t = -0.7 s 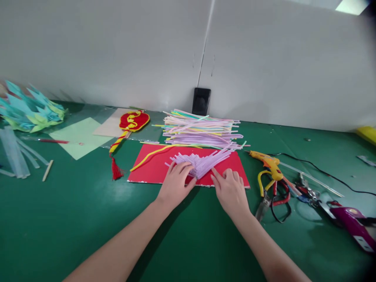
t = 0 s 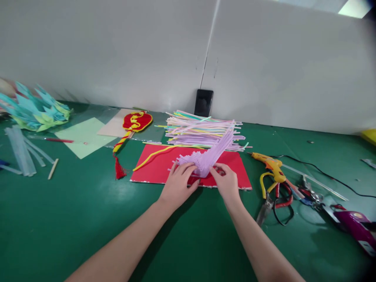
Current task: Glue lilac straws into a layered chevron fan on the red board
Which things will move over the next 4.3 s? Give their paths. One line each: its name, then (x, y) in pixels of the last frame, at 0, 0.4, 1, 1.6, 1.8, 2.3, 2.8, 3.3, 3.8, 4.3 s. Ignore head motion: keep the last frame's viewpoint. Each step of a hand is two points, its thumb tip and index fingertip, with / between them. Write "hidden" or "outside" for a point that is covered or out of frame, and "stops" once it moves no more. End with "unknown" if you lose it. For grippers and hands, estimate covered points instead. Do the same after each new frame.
lilac straw chevron fan: (206, 161) (213, 159) (204, 165) (206, 167) (207, 168) (212, 170) (213, 172) (203, 166) (199, 168) (191, 164)
left hand: (197, 180)/(199, 169) (185, 165)/(183, 154) (185, 168)/(186, 160) (187, 171)/(191, 164) (188, 172)/(192, 166) (189, 172)/(194, 167) (200, 180)/(199, 169) (198, 174)/(195, 168) (201, 174)/(196, 168) (188, 167)/(185, 170)
right hand: (211, 167)/(212, 166) (221, 163)/(222, 161) (217, 167)/(216, 157) (218, 173)/(217, 161) (221, 177)/(218, 164) (231, 165)/(222, 162) (220, 171)/(217, 165) (212, 176)/(207, 165) (213, 175)/(214, 157) (216, 171)/(220, 158)

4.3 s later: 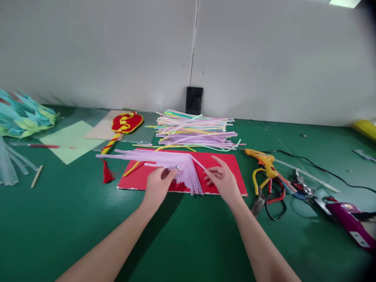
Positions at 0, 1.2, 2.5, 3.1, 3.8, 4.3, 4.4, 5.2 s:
yellow hot glue gun: (265, 160) (265, 160) (265, 160) (265, 160) (259, 159) (274, 144) (267, 142) (235, 151)
left hand: (177, 167)/(175, 171) (177, 171)/(177, 166) (178, 169)/(180, 161) (189, 170)/(192, 163) (189, 171)/(195, 165) (190, 172)/(196, 164) (190, 172)/(196, 164) (191, 171)/(197, 168)
right hand: (206, 170)/(211, 157) (205, 175)/(202, 169) (217, 169)/(217, 173) (263, 164)/(268, 166) (265, 166)/(267, 168) (273, 160)/(273, 155) (265, 160)/(261, 158) (230, 165)/(241, 163)

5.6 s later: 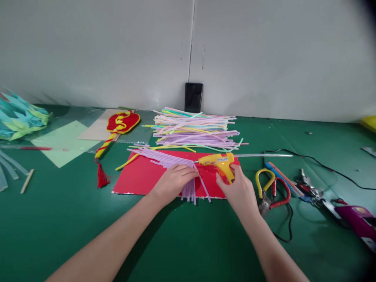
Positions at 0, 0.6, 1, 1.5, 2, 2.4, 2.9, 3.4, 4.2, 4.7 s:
yellow hot glue gun: (222, 162) (222, 163) (222, 163) (221, 163) (222, 164) (222, 164) (223, 165) (222, 166) (224, 170) (225, 173)
right hand: (219, 175)/(227, 166) (222, 175)/(228, 166) (222, 175)/(227, 166) (223, 175)/(226, 166) (223, 175)/(226, 166) (224, 175)/(227, 166) (225, 176)/(227, 167) (226, 178)/(228, 170) (227, 182)/(230, 174) (229, 186)/(232, 177)

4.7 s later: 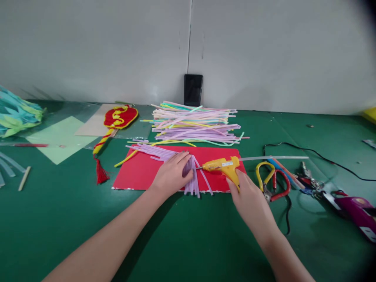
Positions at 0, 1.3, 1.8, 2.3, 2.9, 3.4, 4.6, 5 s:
yellow hot glue gun: (227, 166) (233, 172) (230, 171) (229, 172) (230, 175) (231, 179) (233, 156) (233, 156)
right hand: (230, 179)/(233, 171) (226, 187)/(239, 175) (231, 186)/(235, 175) (231, 186)/(234, 176) (234, 190)/(235, 180) (235, 195)/(235, 185) (207, 178)/(209, 181) (210, 179)/(211, 184)

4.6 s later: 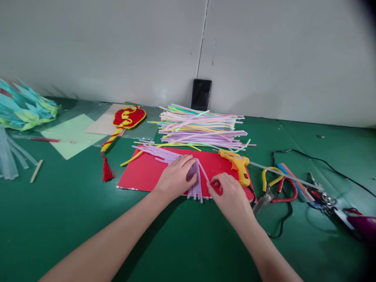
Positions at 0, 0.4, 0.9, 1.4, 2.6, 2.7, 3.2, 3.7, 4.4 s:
right hand: (211, 183)/(213, 187) (214, 185)/(215, 190) (212, 187)/(211, 190) (209, 186)/(204, 179) (206, 190)/(198, 183) (207, 189)/(199, 183) (206, 188)/(200, 183) (206, 190)/(199, 184) (206, 194)/(199, 183)

